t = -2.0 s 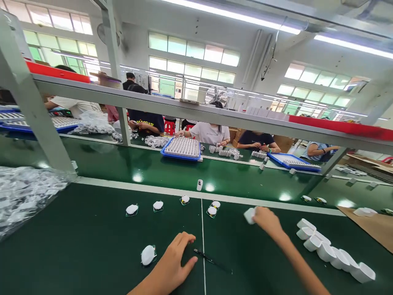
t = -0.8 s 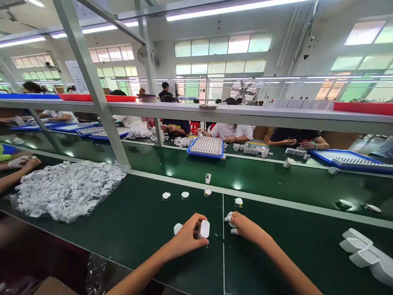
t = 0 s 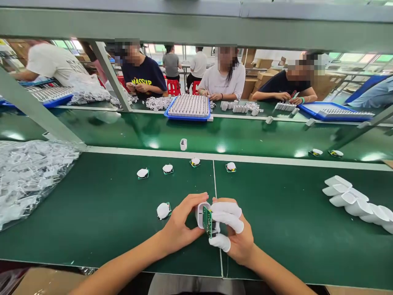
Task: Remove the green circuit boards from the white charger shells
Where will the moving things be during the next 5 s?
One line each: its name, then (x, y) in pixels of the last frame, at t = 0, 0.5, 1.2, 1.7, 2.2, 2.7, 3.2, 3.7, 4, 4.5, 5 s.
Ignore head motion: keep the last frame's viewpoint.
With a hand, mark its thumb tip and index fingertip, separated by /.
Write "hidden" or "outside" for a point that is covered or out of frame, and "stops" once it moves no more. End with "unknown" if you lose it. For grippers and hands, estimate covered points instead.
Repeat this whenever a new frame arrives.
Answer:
white charger shell: (203, 216) (204, 217) (205, 219) (204, 209) (197, 207) (199, 209) (200, 207) (202, 210) (203, 212) (204, 213) (201, 203)
green circuit board with white pad: (209, 221) (209, 217) (211, 214) (203, 210) (199, 209) (200, 211) (202, 208) (204, 214) (205, 215) (205, 214) (206, 203)
left hand: (205, 220)/(208, 198) (206, 227)/(210, 202) (206, 225)/(210, 204) (208, 216)/(208, 203) (202, 214)/(198, 203) (199, 215)/(199, 204) (199, 213)/(202, 203) (200, 217)/(207, 210) (199, 220)/(208, 211) (201, 225)/(205, 209) (205, 213)/(202, 198)
right hand: (213, 240)/(210, 216) (208, 242)/(208, 222) (204, 233)/(205, 218) (198, 220)/(200, 195) (203, 216)/(199, 201) (204, 216)/(195, 205) (211, 207)/(202, 207) (210, 208)/(207, 214) (210, 209)/(209, 219) (208, 209)/(203, 211) (204, 211)/(203, 202)

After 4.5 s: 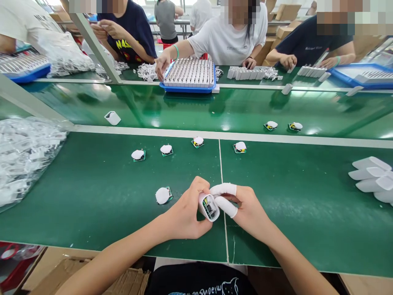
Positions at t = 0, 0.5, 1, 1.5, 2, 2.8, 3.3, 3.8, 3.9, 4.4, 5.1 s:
white charger shell: (209, 206) (205, 196) (211, 127) (149, 106) stops
green circuit board with white pad: (210, 207) (212, 195) hidden hidden hidden hidden hidden hidden hidden hidden hidden
white charger shell: (365, 173) (365, 173) (365, 173) (365, 173) (288, 181) (202, 189) (203, 188) (195, 177) (197, 180) (197, 193) (208, 194)
green circuit board with white pad: (271, 125) (271, 125) (271, 125) (271, 125) (271, 125) (220, 122) (213, 150) stops
green circuit board with white pad: (295, 126) (295, 126) (295, 126) (295, 126) (295, 126) (295, 126) (235, 117) (224, 179) (224, 179) (215, 181) (224, 194)
left hand: (205, 212)/(210, 197) (210, 200)/(207, 186) (209, 203)/(217, 204) (211, 209)/(219, 215) (210, 203)/(219, 203) (202, 199)/(200, 180) (204, 196)/(205, 178) (201, 184)/(196, 166) (203, 187)/(199, 168) (214, 201)/(199, 182) (207, 202)/(211, 178)
right hand: (213, 197)/(207, 200) (209, 200)/(208, 190) (228, 130)/(227, 130) (235, 118)/(237, 113) unknown

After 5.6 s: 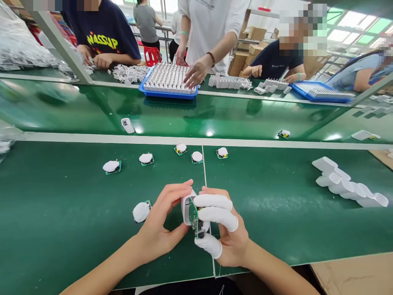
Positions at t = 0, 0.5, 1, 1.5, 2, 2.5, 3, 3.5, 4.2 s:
white charger shell: (189, 208) (188, 211) (188, 211) (189, 203) (188, 205) (182, 210) (183, 210) (180, 215) (179, 201)
green circuit board with white pad: (196, 216) (192, 219) (190, 214) (187, 202) (187, 204) (185, 210) (186, 210) (183, 215) (181, 201)
left hand: (188, 216)/(194, 193) (188, 217)/(194, 195) (190, 215)/(194, 193) (190, 209)/(191, 191) (193, 207)/(192, 189) (186, 207)/(185, 201) (185, 209)/(185, 198) (188, 211)/(181, 201) (191, 199)/(181, 193)
right hand: (198, 237)/(196, 217) (191, 235)/(191, 216) (190, 226)/(192, 212) (180, 223)/(187, 179) (181, 218)/(185, 182) (191, 220)/(179, 207) (191, 220)/(178, 205) (188, 222)/(185, 210) (199, 199)/(198, 188)

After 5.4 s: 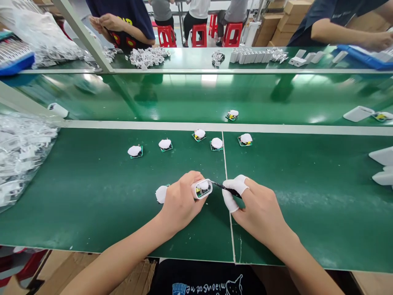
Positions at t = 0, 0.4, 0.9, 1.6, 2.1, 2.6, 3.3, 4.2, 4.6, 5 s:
white charger shell: (202, 188) (204, 192) (209, 200) (200, 189) (206, 203) (199, 208) (196, 207) (198, 210) (212, 100) (173, 107)
green circuit board with white pad: (203, 189) (205, 192) (210, 201) (201, 190) (206, 205) (198, 210) (195, 210) (196, 213) (212, 94) (170, 102)
black tweezers: (228, 189) (227, 192) (227, 198) (227, 186) (231, 190) stops
green circuit board with white pad: (232, 115) (232, 115) (232, 115) (232, 115) (232, 115) (232, 115) (232, 115) (232, 115) (232, 115) (140, 104)
left hand: (206, 184)/(201, 174) (208, 188)/(205, 177) (212, 201)/(213, 185) (210, 190)/(196, 169) (214, 202)/(208, 183) (210, 198)/(204, 186) (207, 194)/(204, 186) (212, 200)/(211, 171) (156, 125)/(151, 115) (150, 107)/(144, 102)
right hand: (230, 187)/(224, 187) (227, 189)/(222, 190) (229, 195)/(222, 199) (228, 186)/(223, 183) (210, 208)/(201, 196) (212, 206)/(208, 197) (213, 201)/(207, 192) (211, 201)/(200, 191) (213, 111)/(214, 104) (271, 119)/(272, 115)

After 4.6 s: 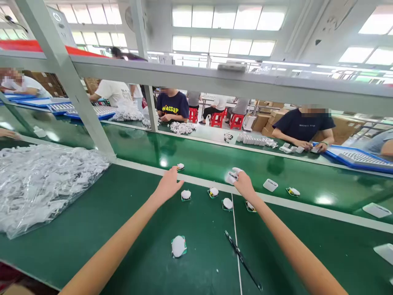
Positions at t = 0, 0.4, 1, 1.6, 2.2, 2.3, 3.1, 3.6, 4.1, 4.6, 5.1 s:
white charger shell: (232, 176) (207, 174) stops
green circuit board with white pad: (233, 175) (208, 172) stops
green circuit board with white pad: (180, 167) (176, 163) (210, 224) stops
white charger shell: (384, 253) (384, 253) (309, 260) (223, 267) (220, 261) (222, 263) (222, 257) (219, 262) (222, 267) stops
green circuit board with white pad: (293, 192) (293, 192) (293, 192) (272, 188) (260, 245) (261, 248) (253, 258) (246, 260) (247, 262) (244, 261) (245, 258)
left hand: (185, 179)/(183, 171) (180, 163)/(177, 159) (207, 225)/(213, 203) (233, 272)/(225, 263) (228, 277)/(226, 246) (228, 277)/(228, 245) (225, 267)/(228, 240) (222, 267)/(228, 241) (224, 277)/(233, 245) (223, 276)/(233, 245) (223, 271)/(232, 243)
right hand: (226, 176)/(227, 171) (272, 193)/(272, 189) unknown

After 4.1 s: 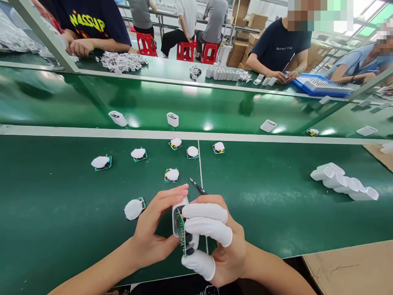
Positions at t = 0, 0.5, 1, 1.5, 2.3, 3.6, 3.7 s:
white charger shell: (179, 216) (180, 217) (181, 216) (180, 206) (171, 213) (167, 212) (169, 210)
green circuit board with white pad: (185, 231) (181, 229) (182, 226) (181, 208) (167, 215) stops
left hand: (183, 223)/(184, 198) (181, 222)/(186, 197) (183, 216)/(186, 195) (187, 205)/(188, 189) (182, 209)/(173, 199) (178, 208)/(170, 200) (177, 206)/(171, 199)
right hand: (191, 252)/(186, 230) (186, 245)/(183, 228) (182, 237)/(181, 222) (180, 218)/(181, 181) (182, 217)/(172, 208) (182, 216)/(171, 207) (182, 213)/(172, 204)

